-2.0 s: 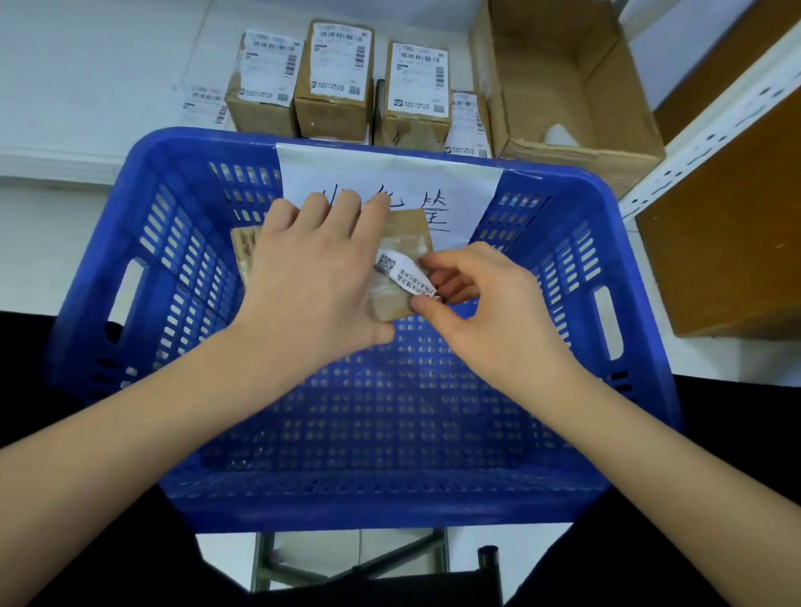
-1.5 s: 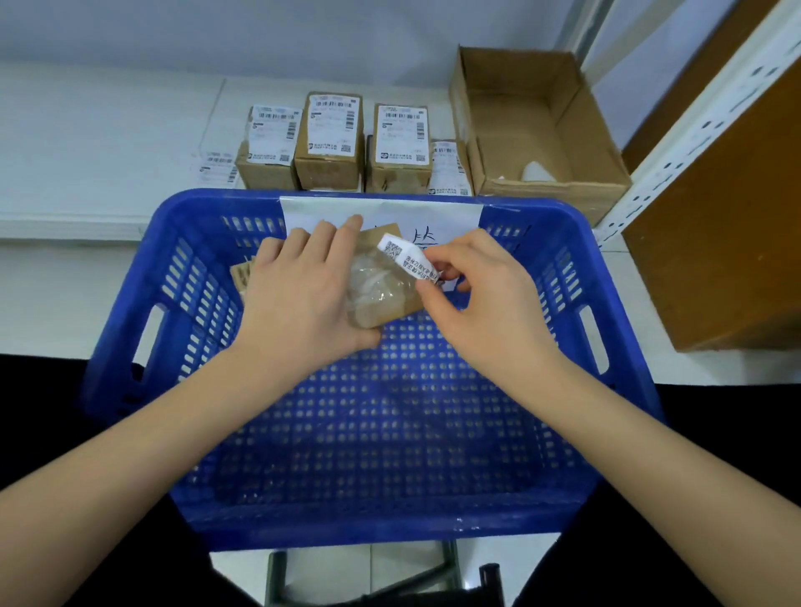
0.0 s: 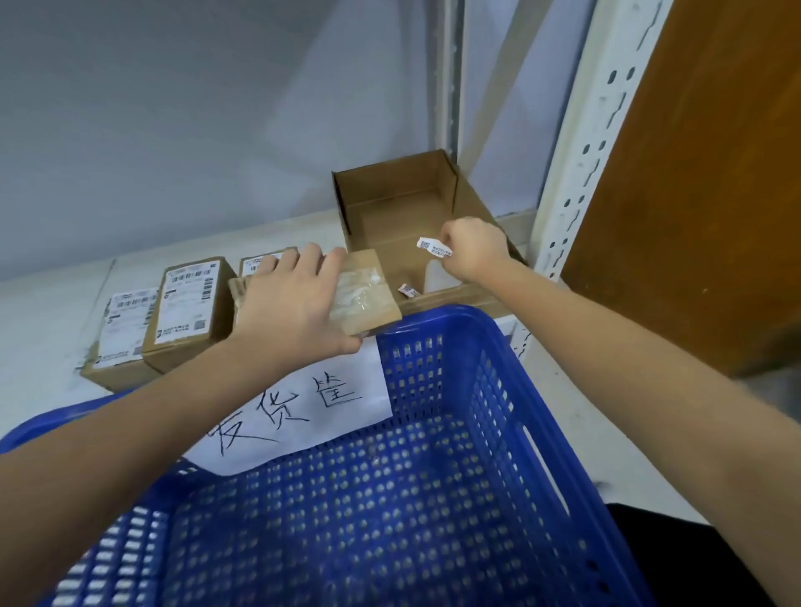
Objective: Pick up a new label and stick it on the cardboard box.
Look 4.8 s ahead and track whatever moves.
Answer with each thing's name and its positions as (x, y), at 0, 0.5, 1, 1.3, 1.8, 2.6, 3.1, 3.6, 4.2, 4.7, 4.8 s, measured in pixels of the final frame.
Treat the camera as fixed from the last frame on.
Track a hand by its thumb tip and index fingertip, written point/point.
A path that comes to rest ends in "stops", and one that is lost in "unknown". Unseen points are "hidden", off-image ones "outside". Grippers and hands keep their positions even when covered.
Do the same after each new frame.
small taped cardboard box: (325, 298) (348, 304) (340, 314) (314, 330) (233, 425) (79, 468) (31, 450) (7, 445) (25, 443) (16, 453) (15, 454)
small torn old label: (434, 248) (433, 272) (453, 268) stops
left hand: (363, 338)/(338, 252) (370, 343)/(359, 261) (378, 345)/(354, 264) (358, 368)/(321, 279) (223, 497)/(192, 351) (34, 512)/(14, 376) (17, 392)/(4, 389) (66, 391)/(29, 408) (67, 398)/(41, 401) (85, 388)/(53, 392) (83, 390)/(53, 391)
right hand: (447, 255)/(446, 245) (443, 280)/(446, 272) (361, 244)/(360, 196) (347, 387)/(310, 261) (271, 474)/(230, 352) (91, 540)/(98, 431) (11, 523)/(70, 422) outside/(61, 428) outside/(78, 426) outside/(73, 440) outside/(73, 440)

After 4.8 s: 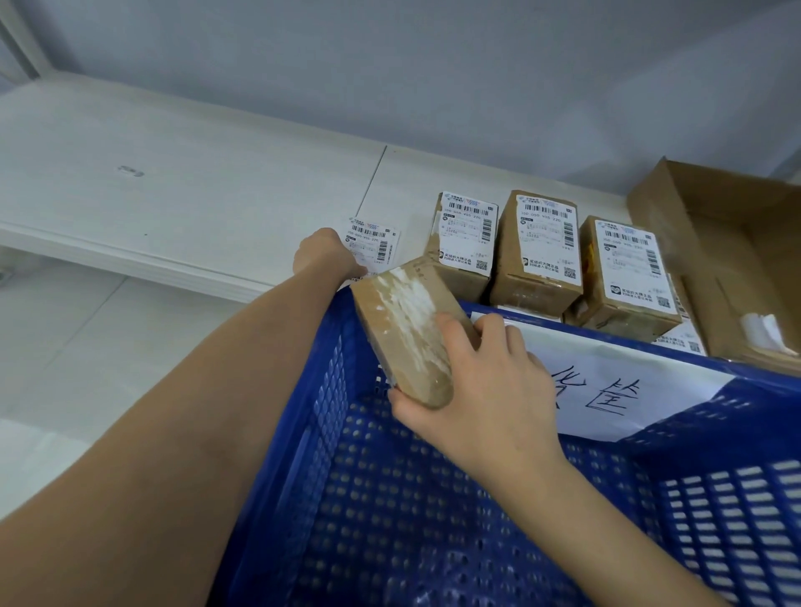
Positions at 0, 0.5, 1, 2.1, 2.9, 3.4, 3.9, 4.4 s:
small taped cardboard box: (414, 328) (413, 331) (532, 334) (793, 538) outside (791, 498) (774, 495) outside
new white shipping label: (368, 244) (357, 234) (378, 183) (709, 438) (701, 408) (700, 406) (682, 411) (716, 430)
left hand: (364, 268)/(340, 255) (346, 252)/(322, 245) (361, 205)/(338, 211) (781, 527)/(697, 492) (768, 496)/(707, 472) (764, 495)/(698, 465) (719, 472)/(684, 469) (739, 492)/(688, 416)
right hand: (395, 383)/(448, 337) (388, 388)/(442, 338) (501, 388)/(563, 299) (746, 595)/(798, 462) outside outside outside outside

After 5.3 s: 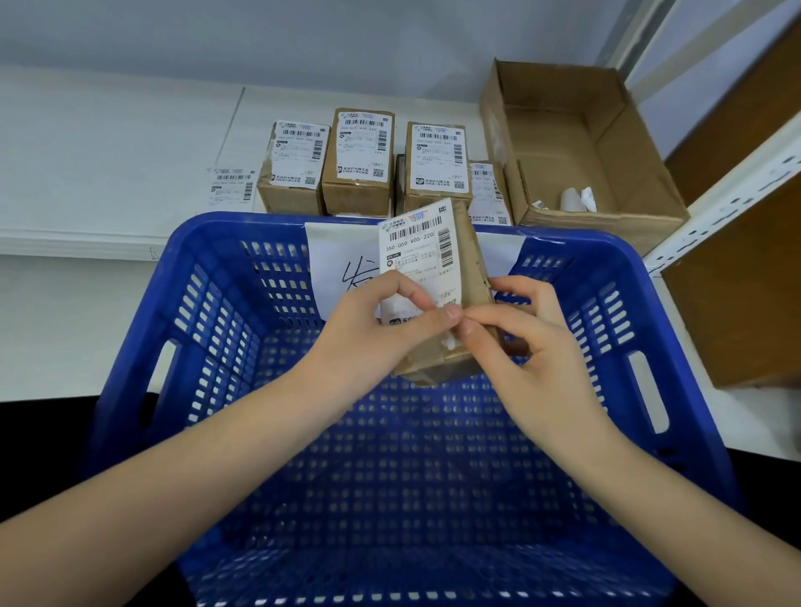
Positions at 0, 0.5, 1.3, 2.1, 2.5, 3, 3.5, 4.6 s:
small taped cardboard box: (447, 298) (449, 290) (456, 295) (464, 301) (449, 320) (455, 314) (437, 320) (456, 326)
new white shipping label: (421, 263) (422, 259) (442, 261) (438, 276) (411, 286) stops
translucent label backing paper: hidden hidden hidden hidden (426, 352) (436, 325) (437, 332) (459, 308)
left hand: (457, 307)/(435, 311) (437, 301)/(443, 309) (455, 317)/(464, 322) (449, 328)/(458, 320) (443, 311)/(413, 332) (415, 296)/(412, 305) (431, 303)/(433, 312) (402, 285)/(405, 294)
right hand: (454, 328)/(442, 323) (456, 328)/(448, 323) (467, 308)/(497, 286) (457, 327)/(503, 288) (437, 355)/(481, 302) (447, 340)/(491, 297) (440, 349)/(478, 292) (473, 309)/(501, 279)

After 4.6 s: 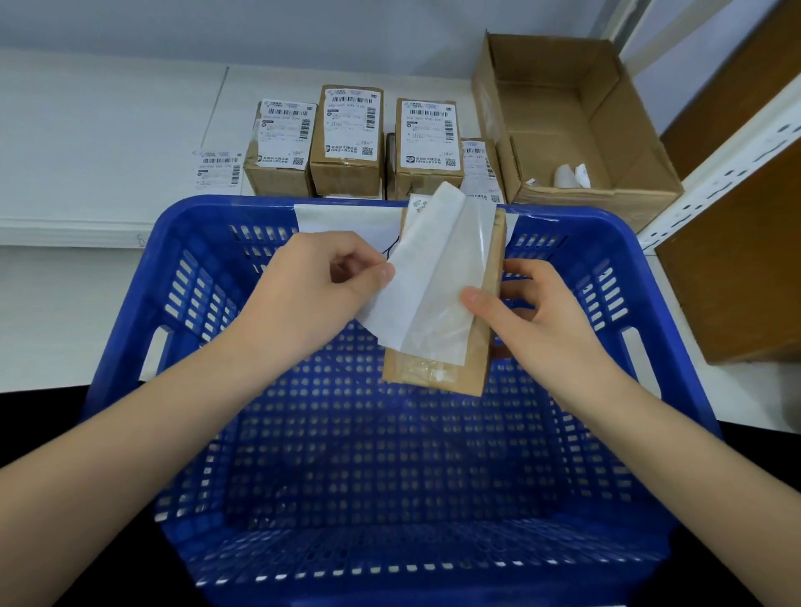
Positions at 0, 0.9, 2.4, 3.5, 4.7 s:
new white shipping label: (407, 263) (359, 249) (430, 295) (465, 306) (473, 319)
translucent label backing paper: (451, 285) (449, 282) (471, 228) (508, 213) (522, 223)
left hand: (392, 263)/(395, 272) (327, 242)/(327, 248) (389, 307)/(408, 294) (417, 317)/(426, 268) (426, 325)/(432, 280)
right hand: (464, 286)/(493, 256) (482, 291)/(508, 259) (471, 282)/(487, 259) (537, 233)/(533, 198) (543, 228)/(539, 235)

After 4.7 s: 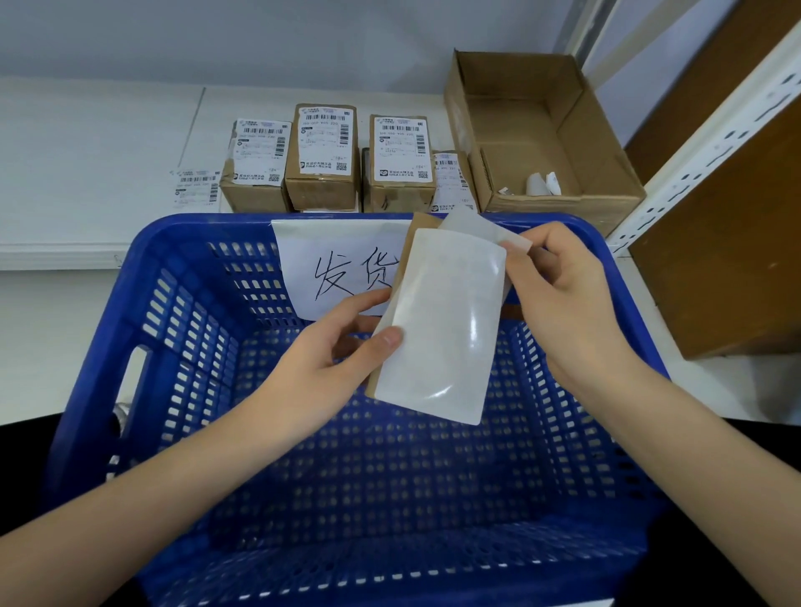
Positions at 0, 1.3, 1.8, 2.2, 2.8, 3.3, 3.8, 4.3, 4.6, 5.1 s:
small taped cardboard box: (432, 310) (407, 294) (398, 285) (400, 286) (390, 274) (378, 259) (380, 226) (463, 168) (499, 165) (490, 153)
new white shipping label: (442, 325) (417, 307) (405, 298) (407, 299) (400, 277) (387, 258) (390, 236) (472, 170) (506, 169) (499, 157)
translucent label backing paper: (486, 232) (495, 260) (473, 269) (470, 290) (463, 290) (463, 257) (481, 231) (538, 154) (551, 133) (508, 173)
left hand: (395, 332)/(402, 289) (370, 305)/(377, 276) (359, 295)/(361, 264) (362, 297)/(359, 264) (355, 283)/(350, 255) (339, 266)/(336, 242) (346, 238)/(337, 207) (436, 165)/(418, 142) (477, 161)/(454, 141) (474, 152)/(455, 136)
right hand: (506, 236)/(502, 242) (508, 257)/(510, 238) (458, 279)/(451, 241) (453, 295)/(440, 267) (458, 280)/(443, 281) (482, 255)/(468, 268) (542, 214)/(538, 180) (610, 130)/(609, 106) (612, 120)/(614, 101) (562, 149)/(558, 133)

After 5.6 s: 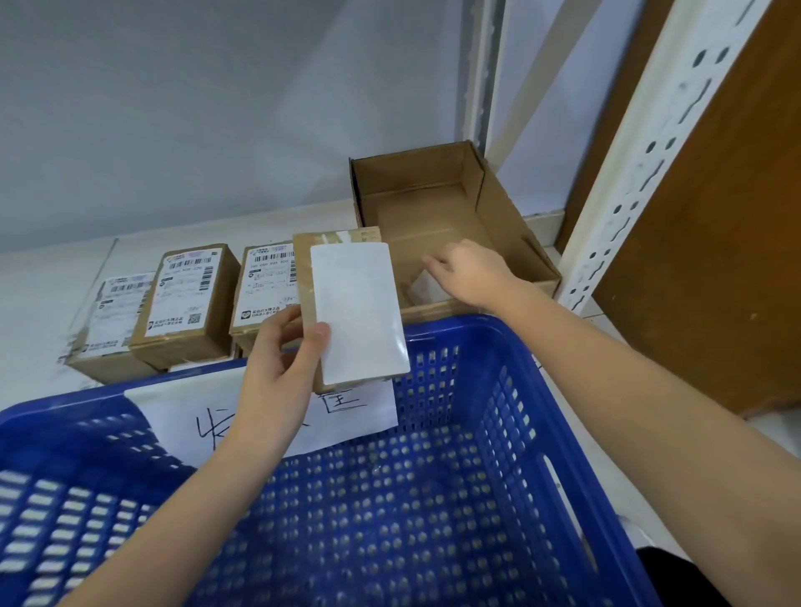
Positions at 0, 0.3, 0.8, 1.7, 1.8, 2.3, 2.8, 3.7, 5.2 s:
small taped cardboard box: (347, 308) (330, 320) (258, 378) (173, 523) (172, 522) (163, 526) (161, 523) (138, 516) (146, 576)
new white shipping label: (359, 313) (343, 325) (268, 384) (187, 521) (171, 532) (183, 532) (194, 525) (208, 494) (206, 471)
translucent label backing paper: (428, 287) (427, 286) (451, 270) stops
left hand: (318, 318)/(307, 298) (297, 332)/(286, 309) (211, 387)/(211, 352) (98, 544)/(123, 491) (99, 541)/(119, 492) (100, 553)/(109, 502) (98, 564)/(115, 494) (50, 571)/(105, 479) (137, 583)/(147, 557)
right hand: (423, 254)/(439, 277) (409, 267)/(426, 277) (369, 319)/(388, 303) (211, 571)/(204, 546) (205, 565)/(210, 533) (239, 537)/(245, 535) (258, 529)/(253, 535) (259, 513)/(257, 522) (205, 529)/(213, 555)

